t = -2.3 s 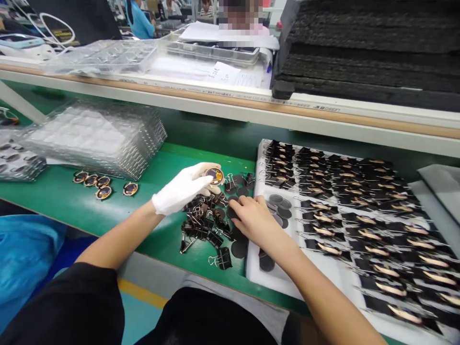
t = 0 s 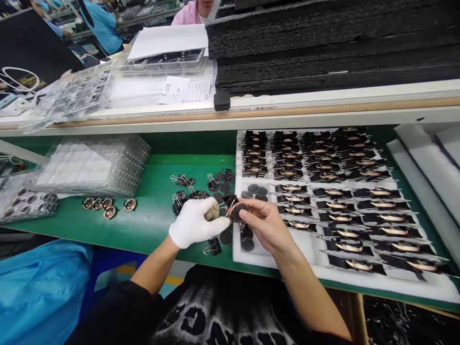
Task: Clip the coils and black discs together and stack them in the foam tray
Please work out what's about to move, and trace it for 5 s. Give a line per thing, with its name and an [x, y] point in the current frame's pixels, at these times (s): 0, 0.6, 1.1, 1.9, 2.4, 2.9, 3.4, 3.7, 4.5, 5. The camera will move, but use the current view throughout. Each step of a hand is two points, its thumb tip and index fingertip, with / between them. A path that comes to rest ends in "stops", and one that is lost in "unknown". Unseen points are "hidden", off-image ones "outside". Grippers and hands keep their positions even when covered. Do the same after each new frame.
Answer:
copper ring coil: [238, 211] [248, 203] [244, 208] [240, 215] [244, 233] [253, 241] [252, 236] [251, 236] [290, 238] [299, 227]
black disc: [240, 213] [248, 204] [244, 209] [241, 216] [243, 237] [252, 238] [253, 233] [252, 234] [289, 235] [298, 225]
black binder clip: [229, 202] [234, 212] [234, 214] [240, 199] [252, 220] [264, 240] [262, 238] [261, 239] [301, 241] [308, 228]
black binder clip: hidden hidden hidden hidden [234, 222] [238, 239] [240, 234] [239, 232] [277, 235] [281, 233]
left hand: [239, 218]/[229, 219] [244, 226]/[230, 235] [244, 228]/[231, 239] [239, 193]/[233, 206] [243, 231]/[227, 230] [243, 237]/[223, 241] [245, 233]/[243, 232] [252, 215]/[245, 221] [301, 250]/[307, 235] [306, 238]/[312, 229]
right hand: [256, 212]/[252, 205] [266, 202]/[264, 199] [260, 208]/[259, 205] [261, 215]/[252, 210] [261, 234]/[252, 238] [261, 246]/[257, 242] [261, 248]/[256, 240] [264, 250]/[260, 237] [332, 263]/[351, 245] [343, 252]/[360, 246]

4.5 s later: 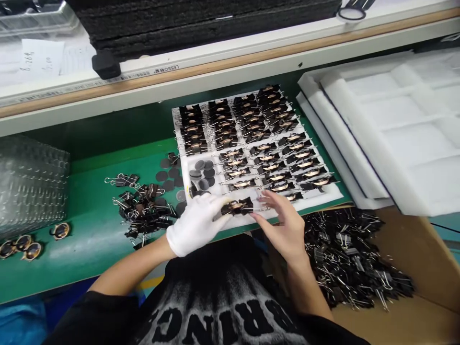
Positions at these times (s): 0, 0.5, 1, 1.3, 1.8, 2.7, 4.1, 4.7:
copper ring coil: [236, 207] [244, 194] [249, 194] [248, 197] [247, 203] stops
copper ring coil: [60, 230] [60, 230] [60, 230] [60, 230] [60, 230] [85, 239] [178, 212] [182, 223]
black disc: [236, 204] [245, 192] [250, 192] [248, 195] hidden hidden hidden hidden
black disc: hidden hidden hidden hidden hidden hidden [185, 212] [188, 224]
black binder clip: [247, 205] [253, 192] [258, 192] [256, 195] hidden hidden hidden hidden
black binder clip: [226, 209] [232, 205] [236, 201] [239, 200] [237, 205] stops
black binder clip: hidden hidden hidden hidden hidden hidden [157, 202] [178, 220]
left hand: [248, 213]/[251, 199] [253, 201]/[256, 192] [258, 199]/[259, 191] [254, 203]/[246, 196] [120, 218]/[112, 213] [106, 224]/[113, 211] [163, 196]/[160, 211] [197, 228]/[182, 231]
right hand: [272, 213]/[281, 193] [280, 201]/[290, 192] [279, 199]/[288, 190] [276, 199]/[280, 193] unknown

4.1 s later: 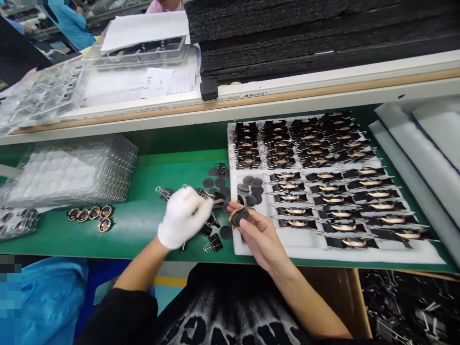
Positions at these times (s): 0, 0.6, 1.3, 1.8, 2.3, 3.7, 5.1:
copper ring coil: [239, 218] [240, 230] [257, 212] [252, 215] [271, 218] [259, 243] [329, 238]
black disc: [241, 218] [242, 231] [256, 214] [251, 217] [270, 218] [256, 239] [303, 228]
black binder clip: [216, 202] [229, 224] [236, 220] [239, 222] [257, 226] [267, 243] [313, 230]
black binder clip: hidden hidden hidden hidden [202, 192] [242, 240] [295, 230]
left hand: [222, 198]/[216, 211] [246, 238]/[231, 236] [246, 231]/[230, 239] [251, 232]/[238, 244] [224, 191]/[211, 197] [249, 241]/[232, 244] [316, 242]/[301, 230]
right hand: [258, 221]/[253, 218] [257, 235]/[253, 226] [272, 219]/[269, 215] [267, 222]/[265, 218] [286, 218]/[281, 215] [267, 246]/[263, 250] [343, 249]/[345, 243]

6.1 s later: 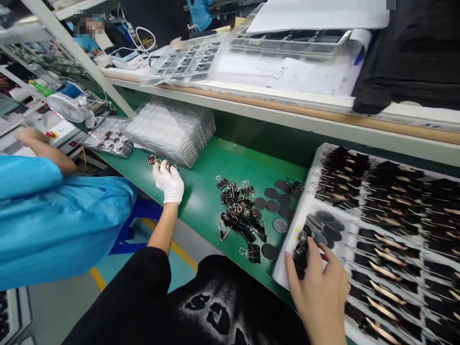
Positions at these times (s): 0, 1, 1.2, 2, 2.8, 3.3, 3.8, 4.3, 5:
copper ring coil: [202, 168] [202, 168] [206, 173] [219, 187] [219, 187] [219, 187] [219, 187] [214, 189] [283, 227]
copper ring coil: [152, 159] hidden hidden [190, 166] stops
bunch of black discs: [322, 230] [302, 227] [304, 232] [302, 224] [276, 200] stops
black disc: hidden hidden hidden hidden hidden hidden [322, 245] [322, 247] [280, 232]
right hand: [307, 254]/[328, 239] [307, 240]/[314, 232] [308, 239]/[314, 235] [316, 217]/[316, 226] [343, 248]/[324, 222] [327, 222]/[320, 209] [346, 250]/[342, 246] [347, 264]/[346, 265] [303, 247]/[309, 243]

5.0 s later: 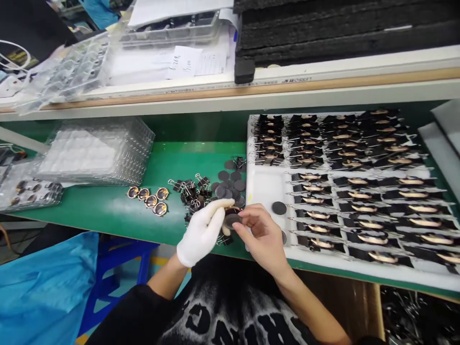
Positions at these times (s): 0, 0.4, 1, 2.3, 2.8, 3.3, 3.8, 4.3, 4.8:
copper ring coil: [231, 215] [250, 226] [251, 217] [265, 212] [257, 211] [264, 212] [249, 218] [253, 240] [266, 238]
black disc: [232, 220] [250, 223] [252, 218] [265, 212] [258, 212] [265, 212] [250, 220] [252, 243] [264, 236]
black binder clip: hidden hidden [207, 178] [244, 222] [247, 218] [258, 220] [245, 227] [263, 232] [282, 238]
black binder clip: hidden hidden hidden hidden hidden hidden [227, 202] [239, 229] [245, 236]
left hand: [238, 211]/[247, 201] [265, 228]/[269, 214] [226, 172]/[215, 178] [250, 229]/[239, 234] [254, 228]/[245, 237] [237, 199]/[232, 194] [235, 192]/[225, 208] [248, 241]/[237, 231] [250, 244]/[233, 242]
right hand: [253, 223]/[257, 218] [270, 231]/[265, 225] [272, 216]/[267, 215] [285, 212]/[281, 209] [275, 210]/[272, 208] [284, 204]/[280, 207] [267, 220]/[261, 213] [266, 246]/[256, 242] [281, 244]/[269, 231]

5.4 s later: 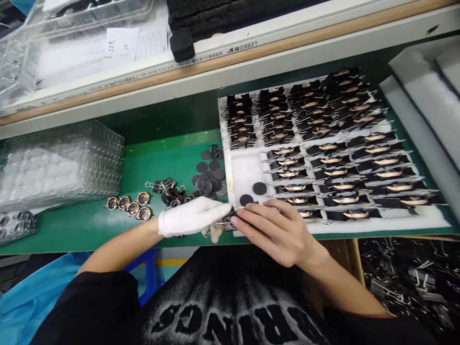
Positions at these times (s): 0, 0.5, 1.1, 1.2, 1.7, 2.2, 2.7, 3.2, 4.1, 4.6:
copper ring coil: [241, 218] [244, 153] [245, 159] [242, 162] stops
copper ring coil: [143, 198] [143, 198] [143, 198] [143, 198] [143, 198] [130, 202] [206, 210] [234, 201] [218, 210] [220, 220]
black disc: [244, 178] [243, 151] [246, 156] [244, 160] hidden hidden hidden hidden hidden hidden
black disc: [259, 188] [257, 188] [260, 195] [262, 196] [261, 201] [233, 200] [216, 206] [242, 200] [226, 212] [231, 222]
black binder clip: [256, 178] [255, 152] [254, 158] [253, 162] stops
black binder clip: [230, 220] [233, 191] [235, 167] stops
black binder clip: hidden hidden hidden hidden hidden hidden hidden hidden [215, 201] [220, 211]
left hand: [248, 206]/[239, 232] [262, 160]/[249, 156] [257, 163]/[249, 153] [248, 167]/[240, 152] [153, 202]/[148, 197] [167, 195]/[155, 185] [236, 208]/[229, 177] [222, 200]/[217, 191] [228, 203]/[227, 193] [236, 221]/[216, 224]
right hand: [265, 229]/[248, 227] [287, 200]/[278, 188] [281, 197]/[271, 187] [278, 198]/[271, 190] [258, 194]/[258, 188] [238, 195]/[239, 188] [234, 225]/[222, 197] [249, 199]/[249, 196] [233, 215]/[231, 210] [238, 219]/[239, 214]

